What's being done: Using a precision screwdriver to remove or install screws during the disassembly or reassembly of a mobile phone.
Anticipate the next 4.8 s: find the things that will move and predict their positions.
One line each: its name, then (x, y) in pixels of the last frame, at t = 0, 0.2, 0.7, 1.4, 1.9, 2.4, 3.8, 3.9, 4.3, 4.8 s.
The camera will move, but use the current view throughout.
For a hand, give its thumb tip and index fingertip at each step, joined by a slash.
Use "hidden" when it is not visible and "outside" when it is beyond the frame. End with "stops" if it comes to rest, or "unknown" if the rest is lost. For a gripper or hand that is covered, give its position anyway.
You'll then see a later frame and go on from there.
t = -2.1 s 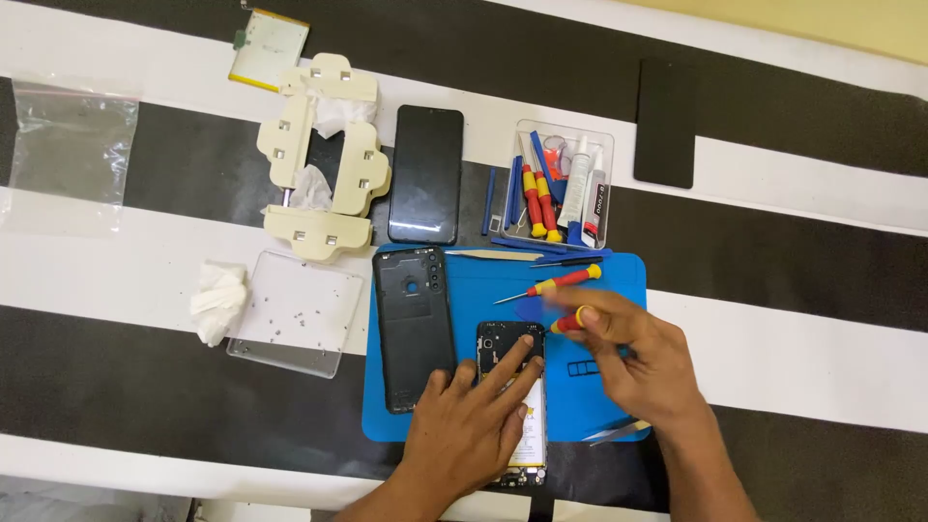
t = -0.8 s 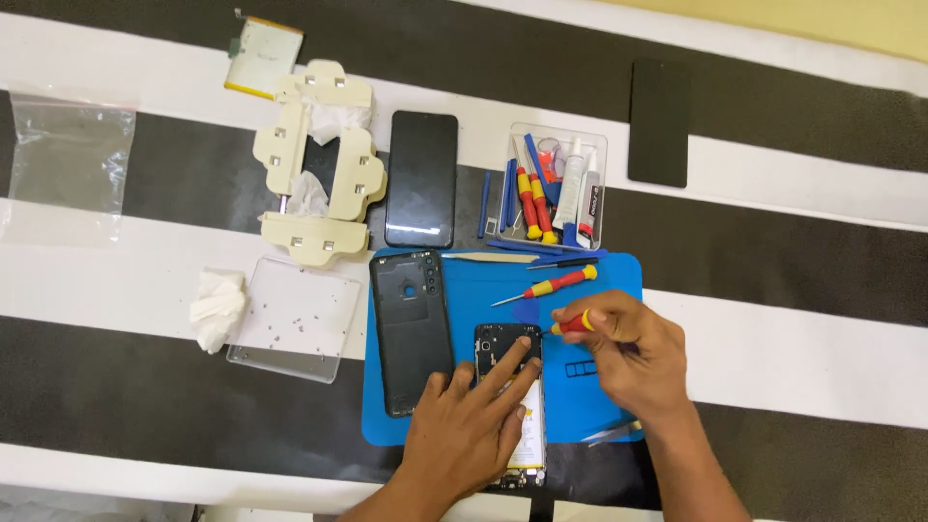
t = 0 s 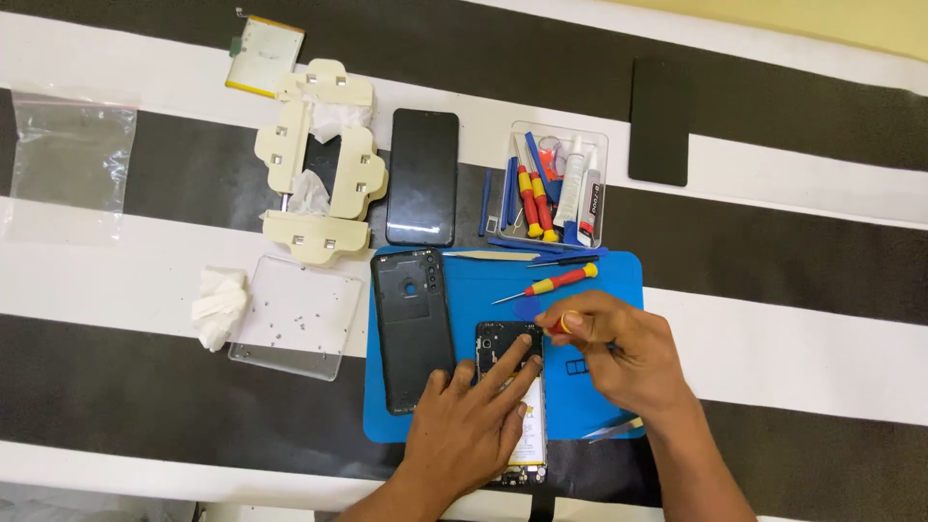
red and yellow precision screwdriver: (560, 326) (568, 320) (569, 317) (574, 332) (558, 327) (532, 310) (333, 283) stops
left hand: (526, 410)/(536, 359) (525, 408)/(536, 357) (525, 409)/(537, 357) (526, 410)/(537, 357) (524, 406)/(536, 357) (529, 414)/(534, 357) (495, 408)/(493, 371) (494, 408)/(493, 368) (488, 408)/(485, 391) (487, 408)/(486, 385)
right hand: (570, 327)/(556, 315) (573, 323)/(578, 321) (573, 323)/(580, 317) (595, 325)/(574, 336) (571, 339)/(566, 320) (532, 324)/(571, 312) (332, 291)/(347, 275) (330, 291)/(347, 277) (329, 286)/(348, 272) (336, 282)/(353, 267)

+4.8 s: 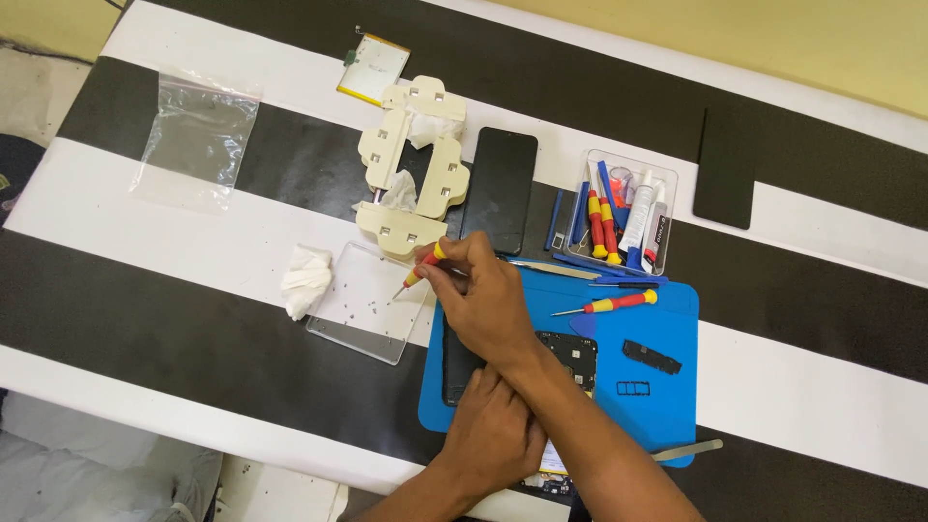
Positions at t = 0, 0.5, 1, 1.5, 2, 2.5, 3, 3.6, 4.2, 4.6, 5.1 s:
red and yellow precision screwdriver: (422, 267) (419, 269) (421, 268) (471, 268) (429, 264) (432, 261) (434, 260) (435, 260) (618, 290) (624, 309) (582, 288)
left hand: (538, 412)/(538, 391) (537, 415)/(537, 394) (538, 411)/(534, 397) (546, 407)/(546, 399) (536, 405)/(535, 396) (539, 405)/(537, 393) (537, 403)/(536, 394) (538, 404)/(538, 393) (543, 400)/(551, 375) stops
right hand: (422, 271)/(438, 259) (418, 273)/(435, 261) (419, 273)/(436, 262) (476, 274)/(497, 261) (429, 267)/(451, 257) (432, 263)/(456, 255) (431, 263)/(454, 253) (434, 260)/(459, 254) (624, 304)/(666, 298) (631, 322)/(670, 317) (584, 299)/(616, 292)

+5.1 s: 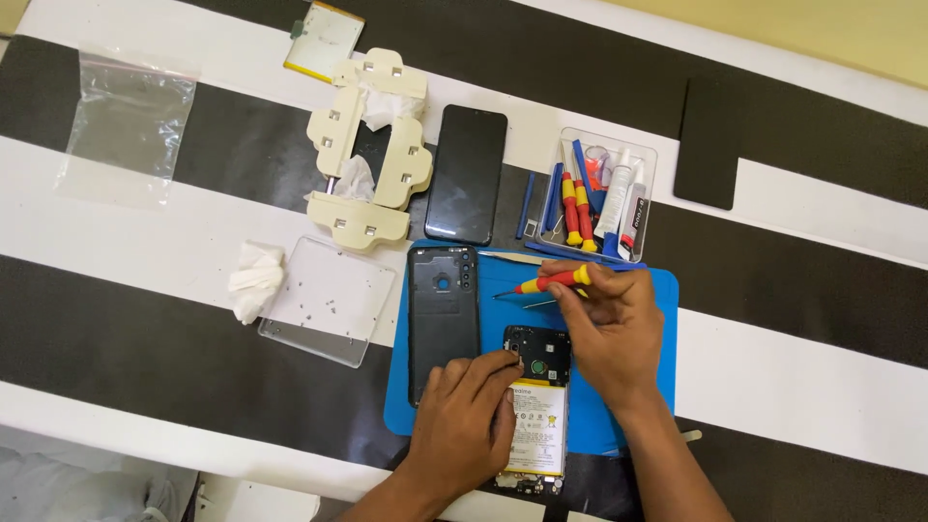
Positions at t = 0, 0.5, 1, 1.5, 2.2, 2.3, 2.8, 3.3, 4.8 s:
red and yellow precision screwdriver: (552, 281) (556, 281) (559, 280) (600, 317) (625, 344) (626, 345) (641, 345) (643, 346) (592, 347)
left hand: (511, 396)/(520, 368) (512, 396)/(520, 366) (512, 395)/(521, 368) (505, 388)/(511, 363) (530, 374)/(537, 344) (533, 373)/(538, 341) (537, 372)/(531, 327) (546, 369)/(532, 320) (472, 345)/(479, 327)
right hand: (554, 293)/(588, 286) (556, 292)/(592, 285) (562, 290)/(596, 285) (608, 330)/(654, 330) (641, 350)/(688, 336) (644, 350)/(688, 341) (664, 348)/(707, 333) (663, 349)/(706, 341) (600, 362)/(641, 362)

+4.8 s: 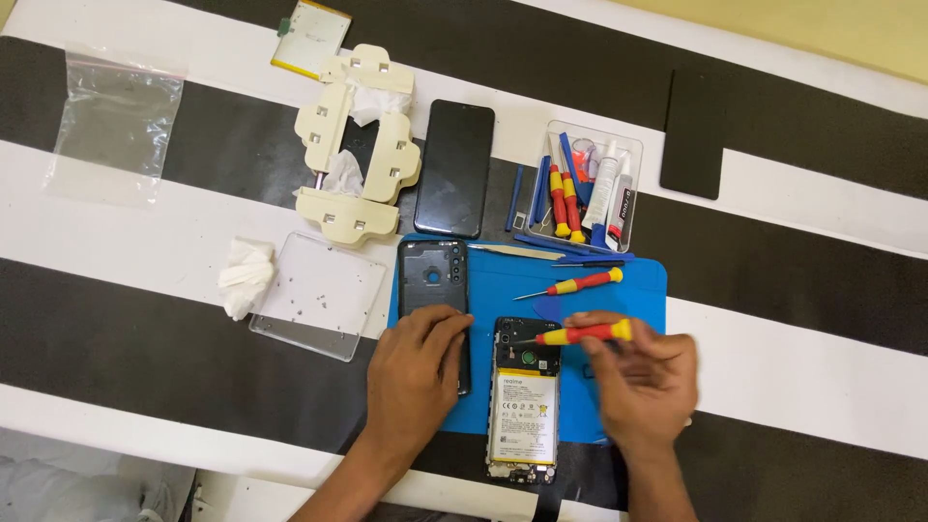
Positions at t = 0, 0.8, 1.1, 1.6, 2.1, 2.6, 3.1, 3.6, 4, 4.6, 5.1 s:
red and yellow precision screwdriver: (579, 334) (552, 328) (548, 327) (554, 324) (580, 354) (594, 352) (591, 350) (586, 354) (583, 354) (580, 358) (584, 350)
left hand: (460, 336)/(467, 317) (453, 338)/(466, 322) (453, 337)/(466, 321) (452, 337)/(465, 321) (461, 346)/(475, 330) (503, 379)/(507, 352) (504, 376)/(500, 363) (502, 375)/(493, 370) (503, 374)/(492, 369) (502, 375)/(492, 370) (502, 372)/(500, 353)
right hand: (587, 348)/(626, 347) (554, 345)/(585, 331) (549, 344)/(579, 329) (556, 340)/(589, 317) (590, 369)/(625, 357) (613, 357)/(651, 346) (614, 354)/(645, 341) (602, 362)/(640, 348) (598, 364)/(636, 351) (590, 368)/(632, 359) (596, 360)/(638, 346)

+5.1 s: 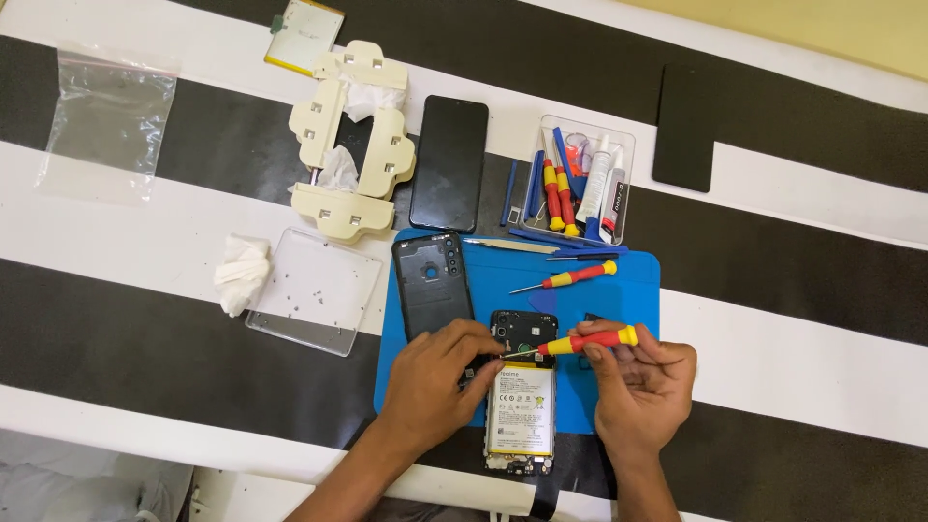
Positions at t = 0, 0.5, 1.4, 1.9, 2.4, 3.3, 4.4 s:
red and yellow precision screwdriver: (580, 342) (575, 343) (542, 347) stops
left hand: (500, 365)/(498, 347) (467, 344)/(474, 329) (454, 339)/(463, 323) stops
right hand: (592, 351)/(633, 337) (583, 353)/(625, 343) (543, 360)/(566, 338) (542, 359)/(554, 341) (546, 356)/(545, 339) (543, 353)/(551, 337) (543, 350)/(542, 334)

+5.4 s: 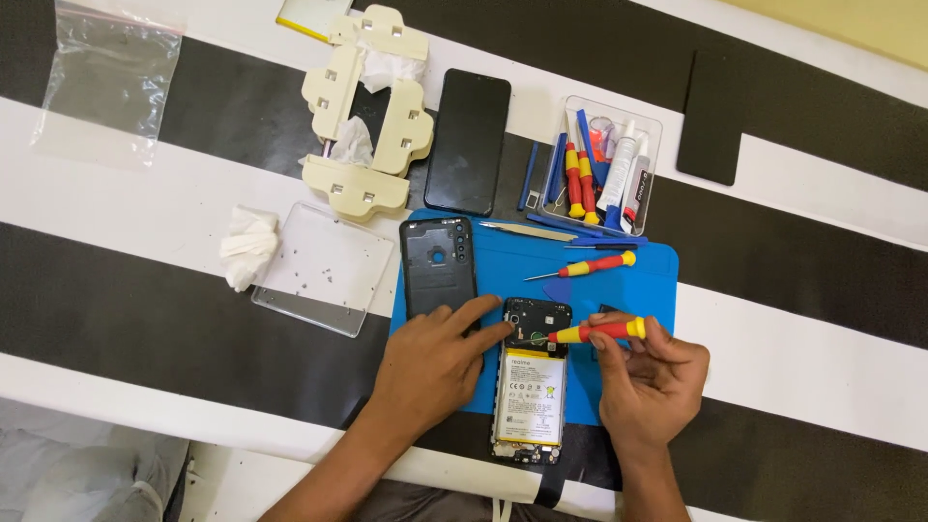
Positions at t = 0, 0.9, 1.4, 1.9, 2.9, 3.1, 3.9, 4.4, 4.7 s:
red and yellow precision screwdriver: (593, 332) (581, 320) stops
left hand: (479, 344)/(506, 325) (482, 345)/(508, 324) (481, 344)/(508, 324) (473, 335)/(511, 326) (476, 343)/(509, 330) (474, 344)/(509, 330) (478, 349)/(507, 323) (485, 348)/(506, 325) (498, 344)/(507, 324)
right hand: (595, 342)/(643, 331) (595, 311)/(629, 306) (592, 308)/(625, 303) (595, 306)/(627, 299) (598, 310)/(632, 304) (599, 309)/(632, 303) (595, 313)/(630, 309) stops

